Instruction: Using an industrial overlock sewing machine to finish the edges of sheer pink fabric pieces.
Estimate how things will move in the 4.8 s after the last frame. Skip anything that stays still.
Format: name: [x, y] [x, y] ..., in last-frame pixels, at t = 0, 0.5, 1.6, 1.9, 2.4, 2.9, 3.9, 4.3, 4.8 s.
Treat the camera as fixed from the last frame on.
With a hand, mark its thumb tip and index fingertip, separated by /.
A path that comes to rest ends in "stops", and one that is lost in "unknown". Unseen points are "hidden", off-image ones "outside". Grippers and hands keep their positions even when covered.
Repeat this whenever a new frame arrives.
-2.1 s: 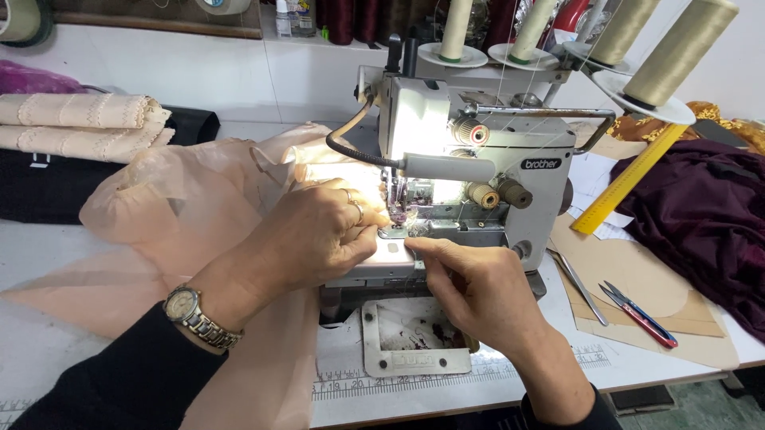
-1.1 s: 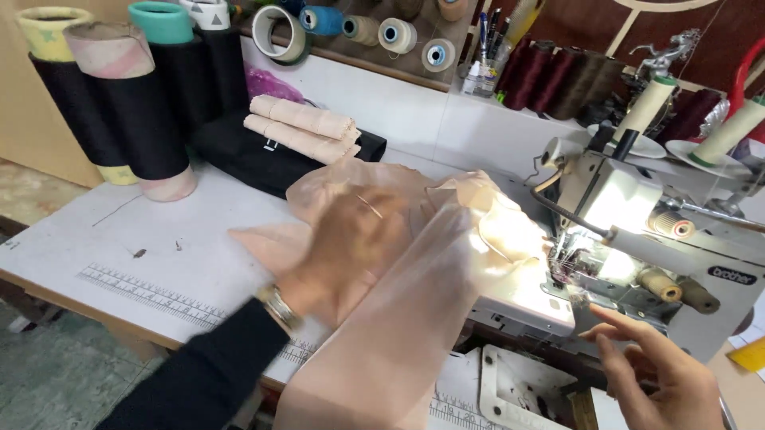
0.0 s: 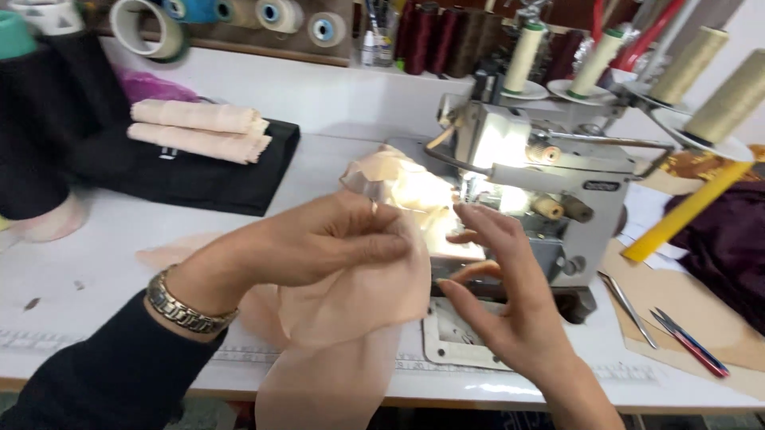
sheer pink fabric piece: [341, 299] [400, 319] [339, 273] [341, 265] [341, 262] [341, 259] [377, 316] [387, 313] [393, 319]
left hand: [408, 243]/[405, 272] [472, 250]/[460, 222] [472, 266]/[482, 237] [472, 260]/[477, 233] [471, 253]/[477, 229] [466, 251]/[474, 233] [463, 236]/[452, 246] [455, 235]/[459, 238] [453, 244]/[464, 238]
right hand: [446, 282]/[461, 212] [514, 261]/[499, 270] [492, 251]/[477, 280] [506, 244]/[494, 262] [497, 250]/[475, 245] [492, 250]/[471, 241] [451, 288]/[447, 299] [494, 279]/[488, 285] [499, 269]/[474, 251]

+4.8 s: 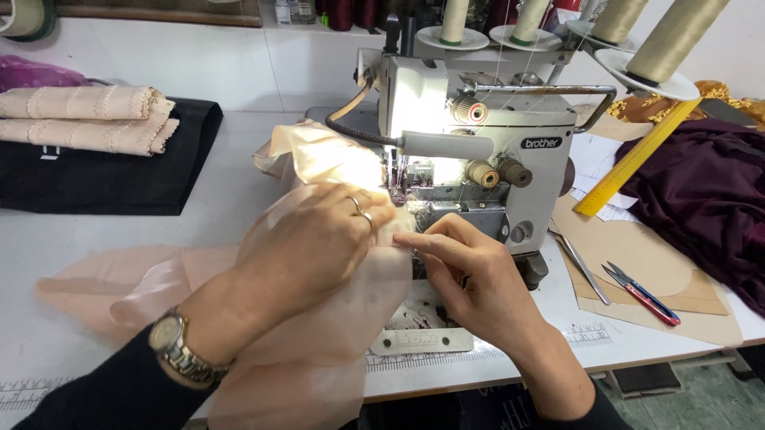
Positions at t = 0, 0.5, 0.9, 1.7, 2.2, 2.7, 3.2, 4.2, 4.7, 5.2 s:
sheer pink fabric piece: [317, 322] [319, 316] [320, 311] [313, 298] [256, 265] [264, 264] [311, 309] [334, 312] [332, 306] [323, 303]
left hand: [374, 232]/[389, 222] [383, 230]/[400, 228] [376, 225]/[388, 234] [365, 205]/[383, 196] [367, 263]/[373, 260] [408, 259]/[396, 247] [380, 204]/[373, 214] [363, 243]/[390, 241] [353, 236]/[378, 240] [358, 224]/[388, 228]
right hand: [426, 254]/[394, 238] [424, 250]/[395, 236] [421, 245]/[394, 236] [421, 228]/[391, 217] [420, 228]/[392, 215] [421, 241]/[398, 214] [418, 237]/[404, 231] [420, 243]/[409, 233] [421, 237]/[408, 228] [429, 230]/[408, 221]

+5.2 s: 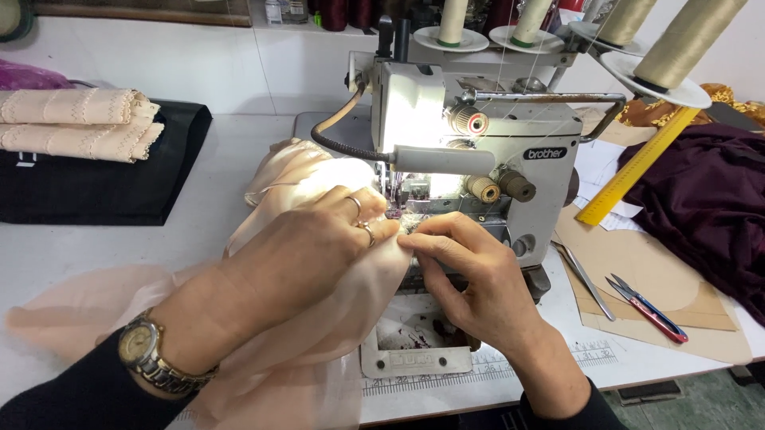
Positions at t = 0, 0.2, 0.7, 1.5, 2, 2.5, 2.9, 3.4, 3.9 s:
sheer pink fabric piece: [282, 165] [282, 165] [282, 165] [282, 165] [282, 165] [293, 156] [288, 183] [269, 188] [251, 241]
sheer pink fabric piece: [311, 325] [316, 332] [309, 321] [301, 317] [294, 315] [290, 302] [278, 294] stops
red and blue thread snips: [648, 309] [648, 309] [648, 309] [648, 309] [648, 309] [648, 309] [658, 302] [641, 288] [435, 231]
left hand: [347, 243]/[379, 247] [357, 257]/[395, 243] [343, 248]/[390, 247] [372, 237]/[404, 233] [371, 231]/[391, 233] [313, 163]/[311, 145] [313, 154]/[304, 138] [295, 147]/[289, 148] [310, 184]/[302, 189]
right hand: [424, 253]/[400, 243] [424, 256]/[399, 242] [420, 253]/[397, 238] [420, 253]/[396, 236] [419, 250]/[394, 230] [436, 252]/[407, 232] [631, 288]/[617, 275] [647, 298]/[637, 284] [435, 245]/[433, 196]

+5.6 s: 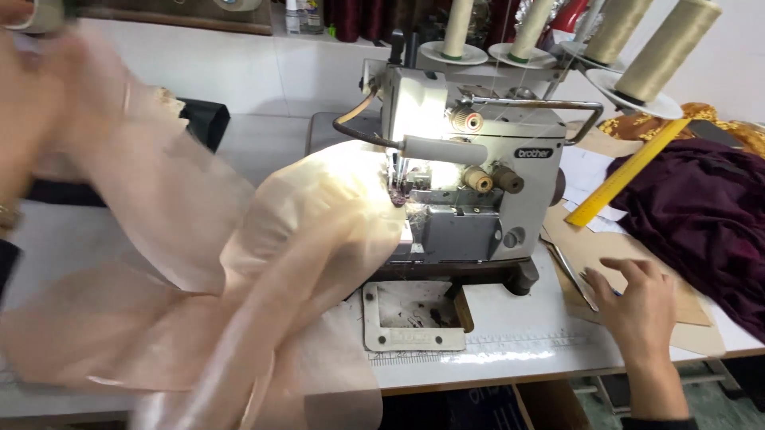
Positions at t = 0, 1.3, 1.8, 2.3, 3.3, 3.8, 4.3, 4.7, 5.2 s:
sheer pink fabric piece: [293, 269] [294, 279] [288, 232] [290, 229] [307, 298] [306, 309] [303, 287] [306, 320] [304, 322]
right hand: [583, 272]/[595, 264] [394, 304]/[395, 320] [418, 267]/[408, 232] [417, 265]/[405, 228] [412, 267]/[404, 227] [412, 264]/[404, 225] [409, 261]/[402, 218] stops

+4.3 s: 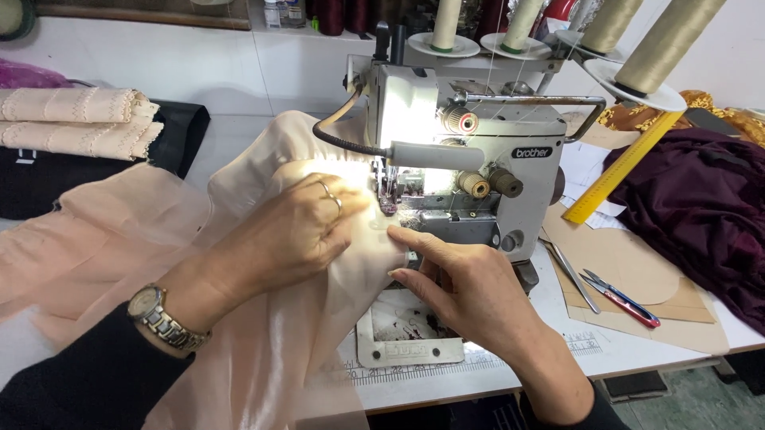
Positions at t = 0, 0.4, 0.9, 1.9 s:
sheer pink fabric piece: [287, 305] [291, 341] stops
left hand: [352, 223]/[360, 219] [379, 255]/[384, 229] [360, 258]/[387, 235] [347, 254]/[390, 246]

